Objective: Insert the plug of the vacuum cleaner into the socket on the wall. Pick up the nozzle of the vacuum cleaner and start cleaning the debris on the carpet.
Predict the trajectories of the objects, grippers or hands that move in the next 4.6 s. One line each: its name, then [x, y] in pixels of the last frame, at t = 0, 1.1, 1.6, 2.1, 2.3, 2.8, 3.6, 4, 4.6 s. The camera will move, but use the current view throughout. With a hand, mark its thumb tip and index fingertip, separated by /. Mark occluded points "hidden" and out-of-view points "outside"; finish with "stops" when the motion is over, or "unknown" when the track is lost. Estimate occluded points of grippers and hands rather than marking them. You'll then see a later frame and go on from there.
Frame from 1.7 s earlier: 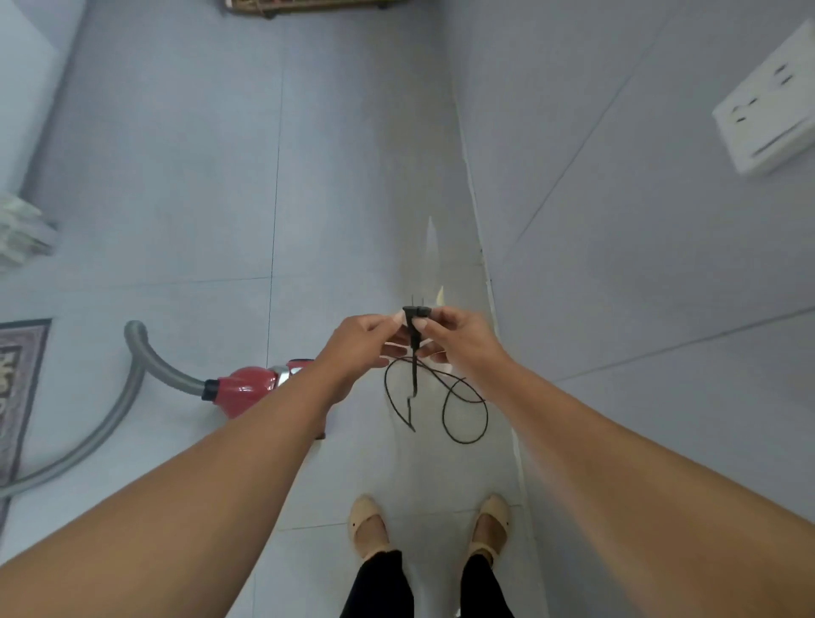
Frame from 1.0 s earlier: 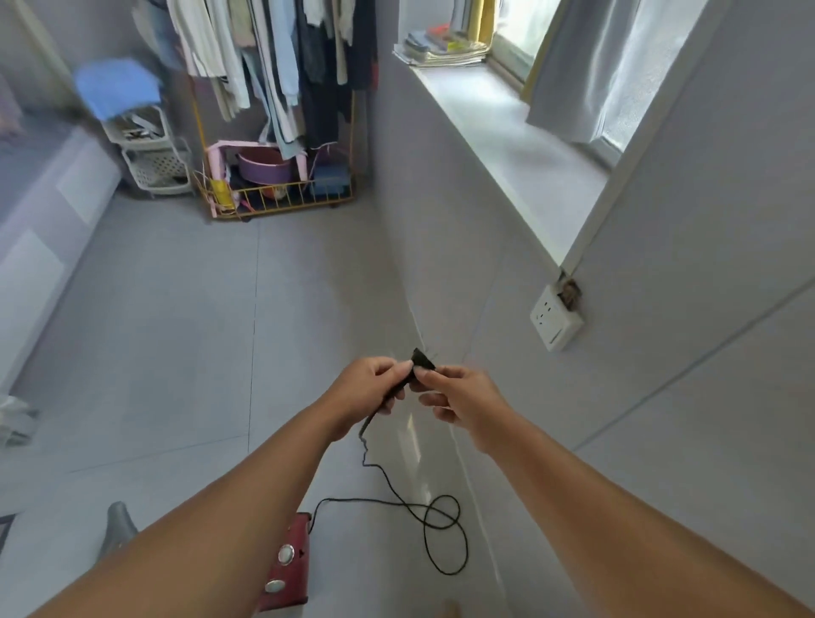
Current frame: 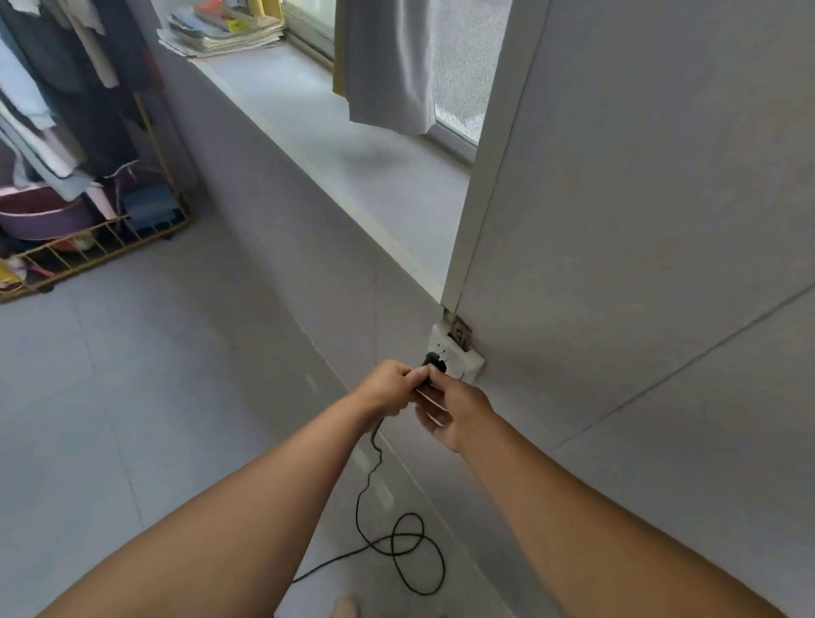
left hand: [425, 367]/[416, 392] [425, 348]/[415, 372] [382, 386]/[375, 400] [263, 576]/[270, 587] outside outside unknown
right hand: [423, 369]/[415, 376] [420, 354]/[420, 356] [414, 396]/[411, 404] [328, 546]/[327, 558] outside outside unknown

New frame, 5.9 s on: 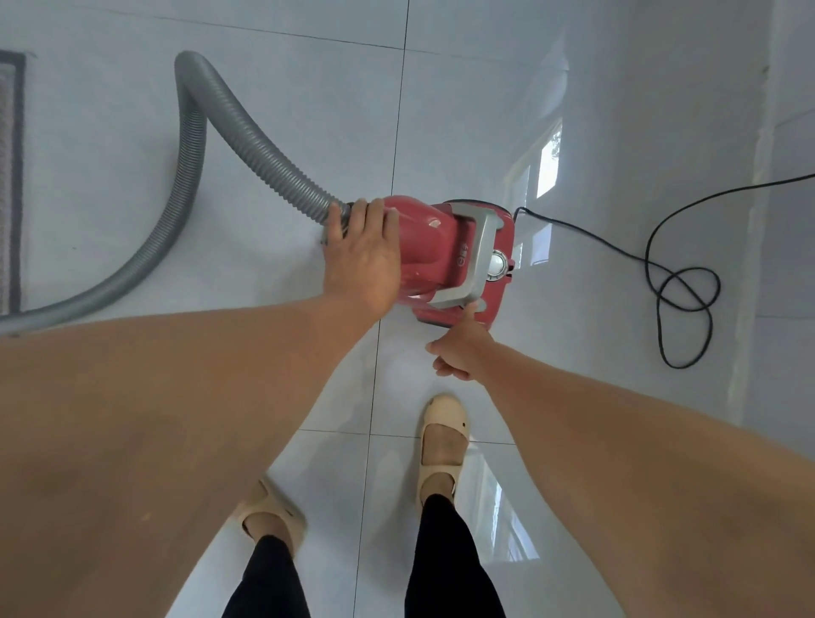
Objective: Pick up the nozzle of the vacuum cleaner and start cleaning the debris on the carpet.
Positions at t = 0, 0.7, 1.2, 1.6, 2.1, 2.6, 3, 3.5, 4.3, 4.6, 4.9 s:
black vacuum nozzle on grey hose: outside outside outside outside outside outside outside outside [168, 404] [257, 414] [293, 410]
left hand: [380, 251]/[384, 208] [328, 256]/[335, 195] [55, 285]/[42, 231] outside outside outside outside outside outside [122, 469]/[143, 470] [179, 458]/[197, 459]
right hand: [436, 345]/[482, 298] [391, 336]/[400, 340] [167, 325]/[199, 313] outside outside outside outside outside [4, 518]/[36, 487] [173, 499]/[169, 476] [236, 480]/[223, 461]

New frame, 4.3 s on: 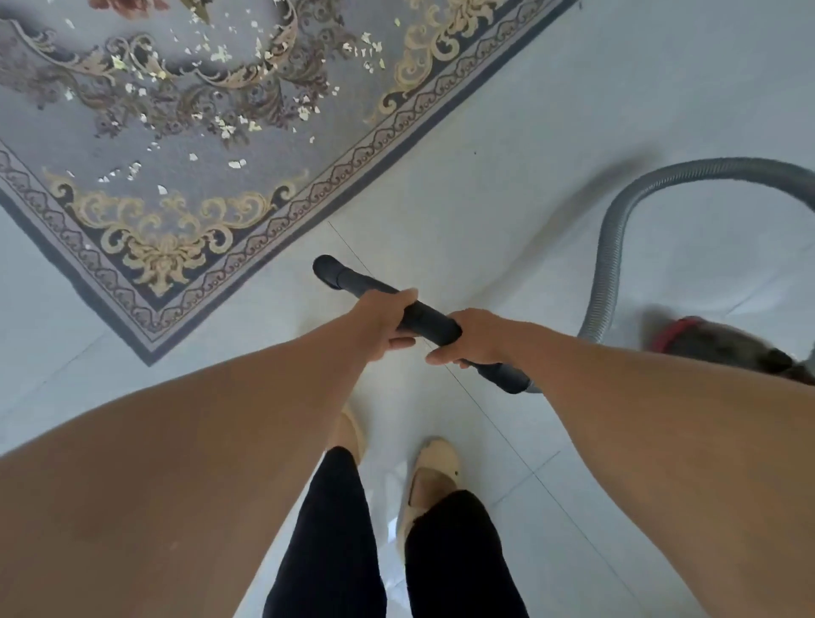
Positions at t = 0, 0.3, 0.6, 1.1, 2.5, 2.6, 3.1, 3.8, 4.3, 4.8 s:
black vacuum nozzle on grey hose: [418, 317] [471, 386] [493, 407] [453, 379] [310, 242] [302, 236] [312, 203] [294, 210] [256, 216] [260, 242]
left hand: [420, 296]/[413, 307] [487, 390]/[478, 395] [514, 413]/[506, 419] [458, 382]/[451, 384] [255, 197]/[253, 206] [242, 187]/[242, 198] [252, 139]/[242, 145] [220, 153]/[213, 168] [171, 166]/[166, 177] [145, 190]/[133, 196]
right hand: [427, 362]/[440, 352] [505, 446]/[517, 427] [535, 466]/[547, 448] [480, 426]/[490, 407] [269, 225]/[296, 220] [255, 212]/[283, 208] [263, 162]/[285, 158] [221, 175]/[246, 171] [166, 182]/[199, 178] [181, 241]/[205, 220]

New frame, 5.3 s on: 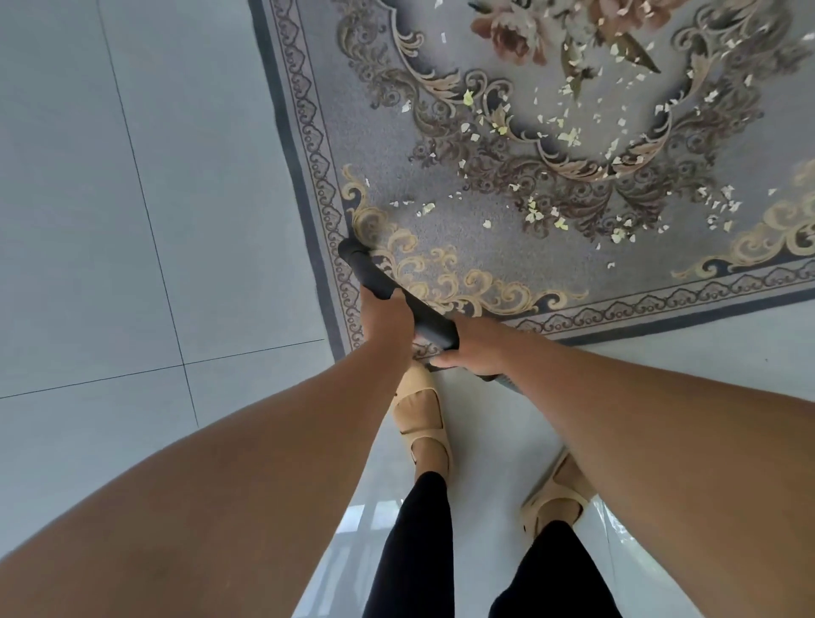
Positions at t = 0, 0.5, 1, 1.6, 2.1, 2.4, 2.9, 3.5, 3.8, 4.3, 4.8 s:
black vacuum nozzle on grey hose: [415, 312] [397, 303] [421, 238] [397, 311] [431, 294] [464, 275] [448, 238] [501, 266] [518, 274] [519, 207] [538, 183]
left hand: [394, 294]/[374, 286] [372, 284]/[354, 279] [396, 206]/[376, 201] [365, 290]/[346, 282] [410, 270]/[384, 263] [470, 255]/[419, 244] [442, 216]/[405, 203] [505, 253]/[462, 232] [526, 261]/[469, 241] [529, 181]/[456, 179] [533, 164]/[469, 170]
right hand: [431, 359]/[443, 331] [409, 341]/[428, 318] [424, 272]/[450, 260] [405, 350]/[423, 328] [442, 333]/[464, 316] [469, 315]/[493, 302] [451, 270]/[477, 260] [511, 306]/[535, 295] [530, 313]/[550, 298] [528, 231]/[546, 213] [555, 209]/[558, 162]

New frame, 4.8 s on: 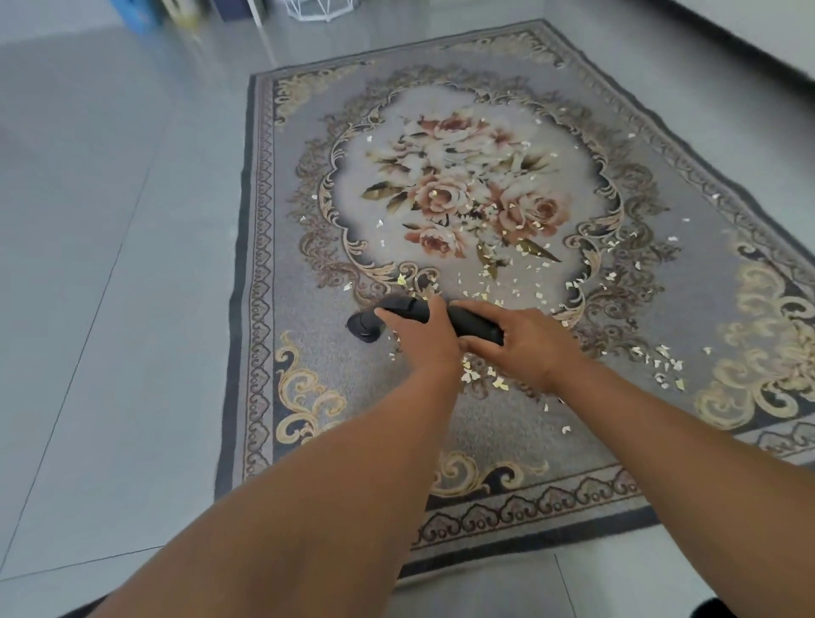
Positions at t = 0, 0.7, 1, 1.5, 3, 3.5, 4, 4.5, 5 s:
black vacuum nozzle on grey hose: [441, 315] [440, 327] [505, 352] [491, 379] [528, 398] [615, 390] [546, 393] [634, 392] [662, 399]
left hand: [434, 299]/[379, 310] [437, 304]/[397, 309] [505, 326]/[432, 331] [492, 354]/[419, 358] [526, 380]/[441, 382] [631, 375]/[529, 373] [551, 378]/[464, 385] [652, 376]/[544, 373] [684, 382]/[567, 381]
right hand: [456, 334]/[453, 293] [450, 349]/[449, 305] [513, 383]/[514, 348] [496, 407]/[503, 384] [535, 437]/[538, 410] [627, 425]/[626, 406] [555, 424]/[554, 404] [649, 427]/[642, 407] [676, 436]/[680, 424]

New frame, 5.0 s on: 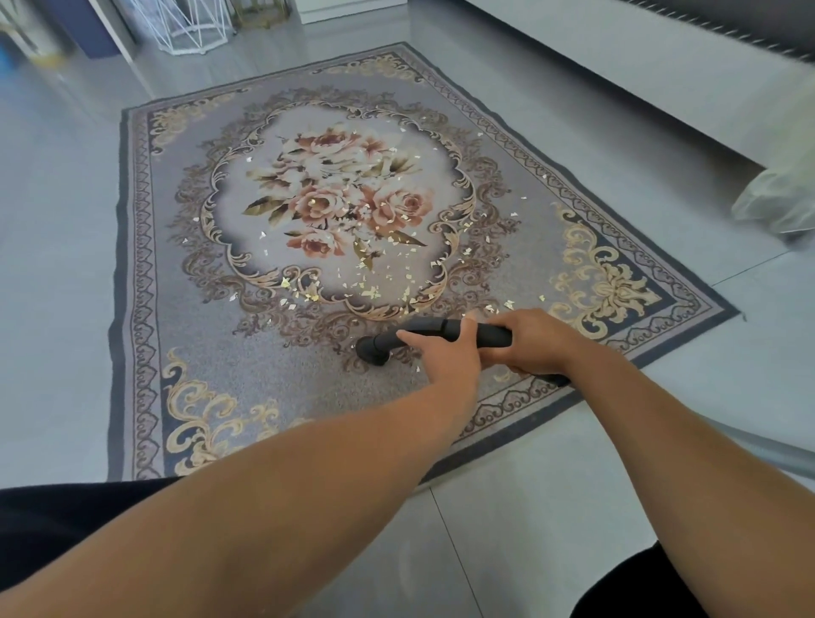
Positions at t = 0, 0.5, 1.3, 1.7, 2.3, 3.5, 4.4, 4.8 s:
black vacuum nozzle on grey hose: [461, 331] [428, 328] [520, 344] [558, 363] [567, 352] [574, 331] [580, 319] [560, 308]
left hand: [470, 313]/[397, 334] [433, 309]/[365, 325] [534, 329]/[452, 345] [575, 348]/[485, 362] [582, 339]/[494, 347] [591, 320]/[504, 318] [592, 312]/[513, 307] [586, 299]/[499, 292]
right hand: [471, 356]/[478, 348] [429, 350]/[444, 347] [537, 370]/[541, 365] [576, 390]/[582, 387] [581, 378]/[593, 379] [582, 353]/[599, 359] [586, 338]/[608, 348] [565, 327]/[586, 336]

